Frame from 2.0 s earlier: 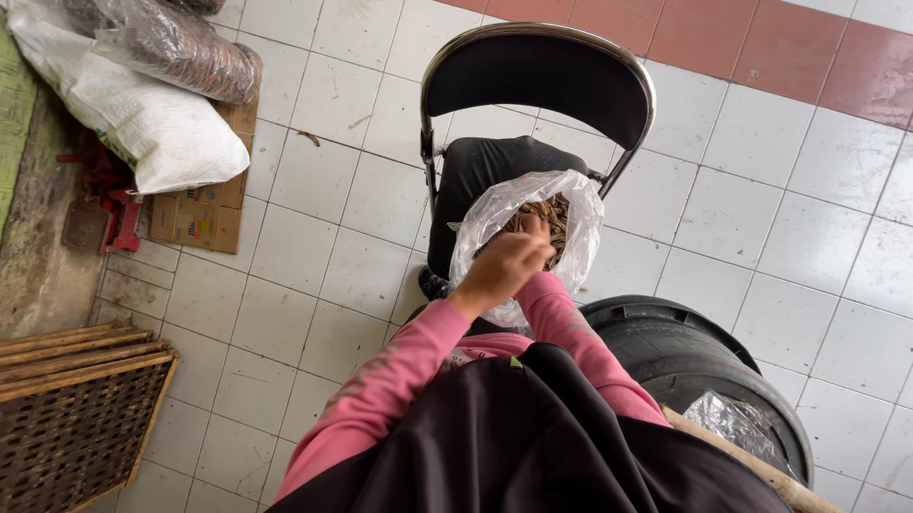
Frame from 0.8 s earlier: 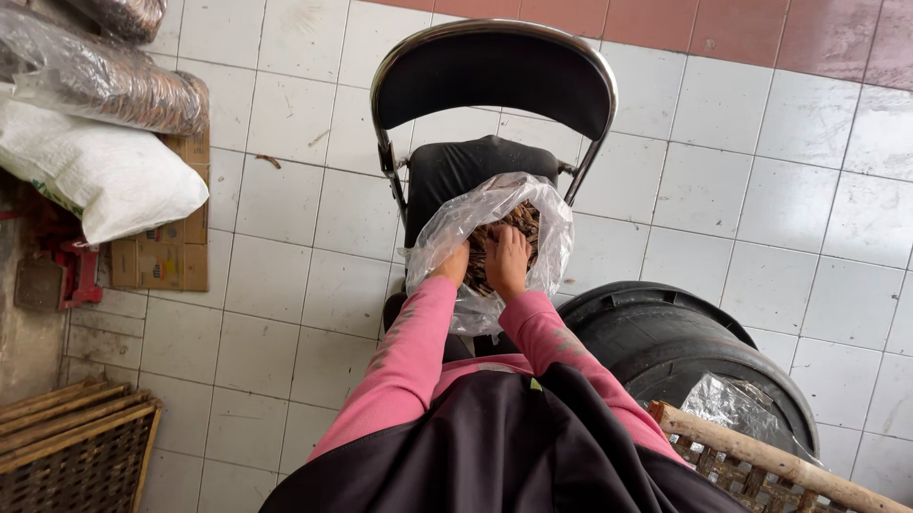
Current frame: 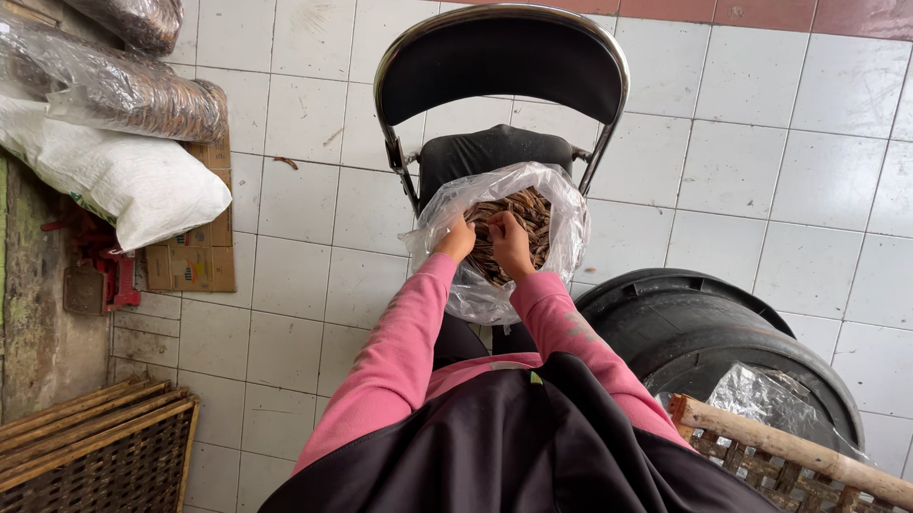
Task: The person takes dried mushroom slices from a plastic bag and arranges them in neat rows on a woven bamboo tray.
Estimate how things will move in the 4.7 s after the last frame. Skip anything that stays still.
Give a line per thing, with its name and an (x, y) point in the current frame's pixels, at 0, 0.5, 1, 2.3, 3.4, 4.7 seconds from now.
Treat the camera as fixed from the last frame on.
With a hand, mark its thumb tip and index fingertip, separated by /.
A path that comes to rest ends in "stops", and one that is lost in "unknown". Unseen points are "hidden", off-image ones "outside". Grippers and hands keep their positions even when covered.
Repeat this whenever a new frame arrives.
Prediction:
left hand: (474, 222)/(460, 203) (477, 228)/(477, 216) (466, 230)/(462, 208) (474, 216)/(461, 216) (459, 233)/(460, 201) (451, 240)/(464, 224)
right hand: (492, 230)/(492, 225) (485, 227)/(481, 210) (483, 254)/(481, 231) (496, 243)/(489, 231) (486, 236)/(493, 230) (478, 244)/(480, 236)

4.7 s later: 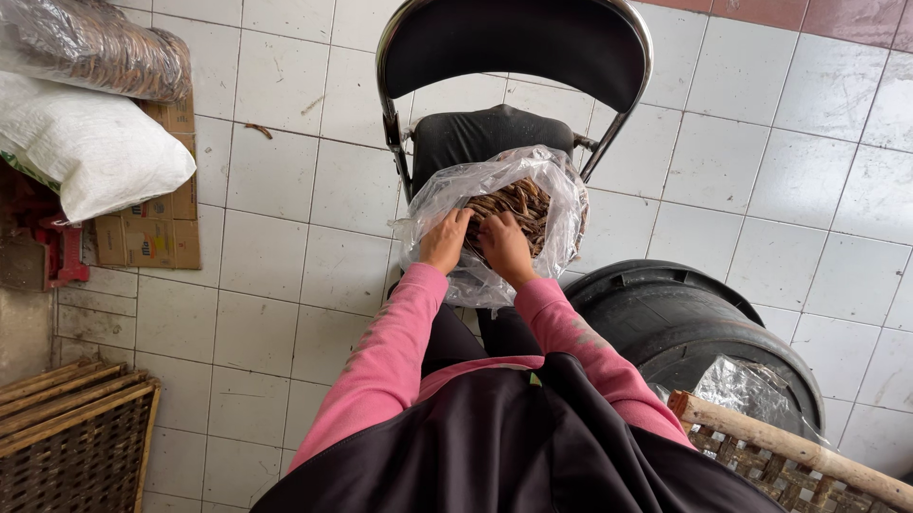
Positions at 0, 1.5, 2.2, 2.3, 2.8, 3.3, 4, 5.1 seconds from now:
clear plastic bag of dried slices: (498, 225) (496, 230) (513, 230) stops
left hand: (454, 232)/(468, 216) (447, 236)/(452, 200) (494, 297)/(483, 247) (502, 285)/(486, 237) (539, 303)/(508, 280) (537, 328)/(545, 298) (537, 347)/(536, 328) (540, 357)/(536, 324)
right hand: (481, 237)/(484, 229) (524, 233)/(528, 223) (499, 266)/(514, 245) (507, 262)/(518, 245) (519, 247)/(511, 236) (532, 238)/(512, 218) (524, 244)/(522, 236) (520, 237)/(532, 209)

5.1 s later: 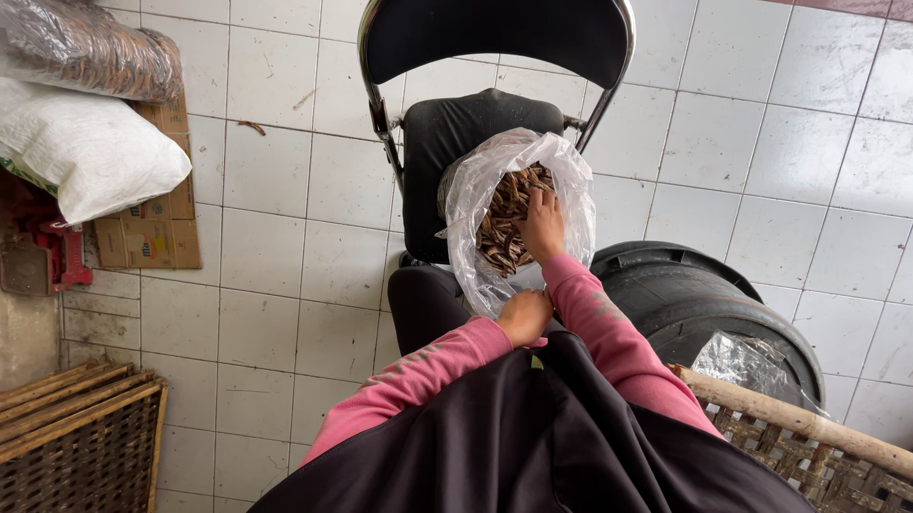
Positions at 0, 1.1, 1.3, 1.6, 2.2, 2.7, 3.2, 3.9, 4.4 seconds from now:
clear plastic bag of dried slices: (516, 219) (519, 231) (523, 229) (518, 231) (521, 237) (551, 287) (590, 361) hidden hidden
left hand: (543, 344)/(538, 311) (546, 330)/(546, 317) (550, 330)/(549, 312) (539, 351)/(546, 305) (545, 353)/(549, 304) (538, 322)/(559, 315) (619, 510)/(665, 497) outside outside
right hand: (520, 224)/(531, 194) (518, 207)/(524, 188) (525, 205)/(527, 193) (537, 248)/(536, 247) (538, 256)/(536, 249) (614, 390)/(627, 381) outside outside outside

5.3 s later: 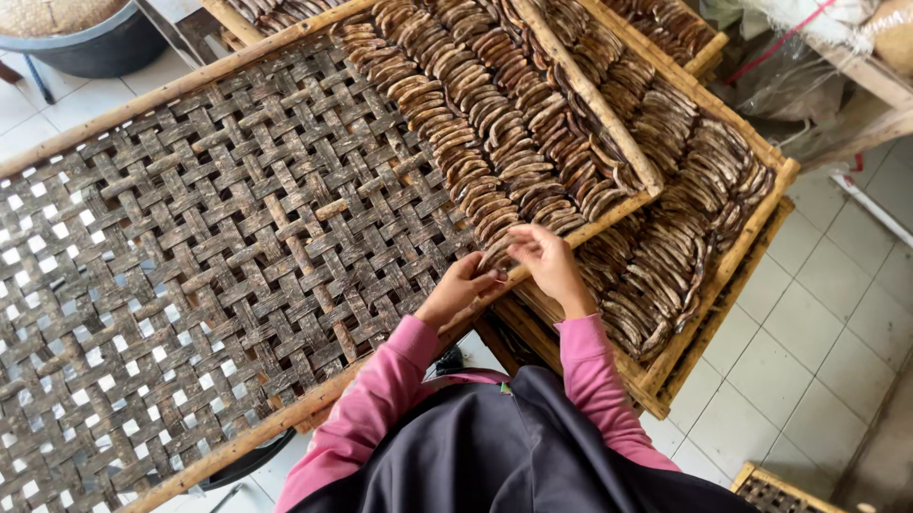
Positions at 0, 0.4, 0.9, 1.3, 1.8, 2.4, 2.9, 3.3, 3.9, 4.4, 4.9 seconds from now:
handful of dried brown slices: (495, 254) (454, 254) (451, 263) (450, 257) (450, 256) (464, 266) (466, 266) (466, 272) (460, 265) (457, 271) (445, 269)
left hand: (498, 272)/(500, 263) (440, 256)/(452, 249) (402, 249)/(448, 252) (430, 260)/(444, 249) (429, 258)/(442, 244) (452, 268)/(459, 255) (453, 273)/(459, 258) (430, 262)/(462, 259) (443, 271)/(455, 258) (440, 279)/(448, 264) (429, 281)/(435, 268)
right hand: (512, 251)/(510, 234) (480, 250)/(480, 234) (451, 257)/(446, 253) (460, 264)/(457, 251) (464, 262)/(464, 252) (473, 254)/(489, 235) (489, 248)/(490, 238) (511, 241)/(507, 235) (474, 248)/(484, 234) (467, 239)/(474, 223) (465, 253)/(472, 229)

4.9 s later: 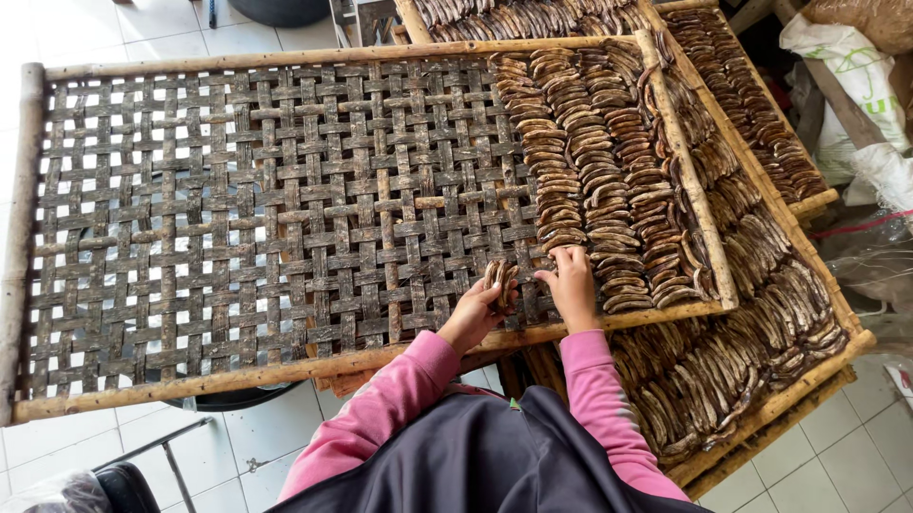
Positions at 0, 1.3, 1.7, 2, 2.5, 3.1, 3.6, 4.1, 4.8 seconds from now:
clear plastic bag of dried slices: (60, 497) (60, 497) (60, 497) (60, 497) (60, 497) (60, 497) outside outside outside
handful of dried brown slices: (501, 284) (211, 415) outside outside outside outside outside outside outside
left hand: (496, 285)/(505, 277) (219, 410)/(234, 385) outside outside outside outside outside outside outside
right hand: (538, 273)/(553, 255) (214, 464)/(186, 465) outside outside outside outside outside outside outside

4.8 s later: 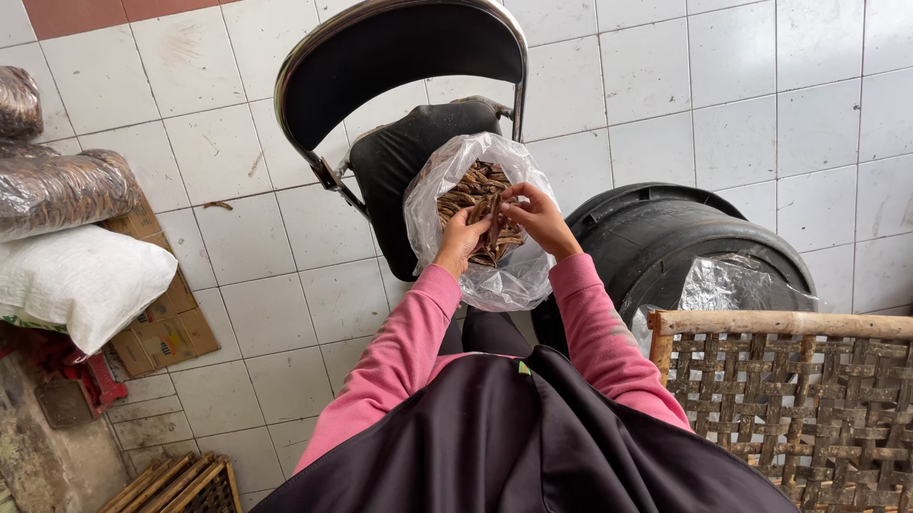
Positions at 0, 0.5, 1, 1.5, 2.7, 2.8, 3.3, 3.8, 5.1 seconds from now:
handful of dried brown slices: (486, 215) (481, 214) (454, 203) (451, 201) (453, 200) (455, 195) (443, 202) (440, 201) (449, 193)
left hand: (489, 215)/(487, 211) (487, 216)/(486, 212) (454, 208)/(453, 202) (463, 206)/(452, 201) (464, 203)/(454, 196) (463, 200)/(455, 194) (448, 196)/(440, 200) (436, 194)/(427, 190) (454, 192)/(447, 188)
right hand: (504, 207)/(503, 196) (496, 208)/(494, 196) (507, 204)/(504, 203) (478, 214)/(486, 200) (488, 211)/(487, 198) (483, 215)/(486, 195) (494, 183)/(489, 177) (491, 199)/(494, 186) (488, 194)/(488, 186)

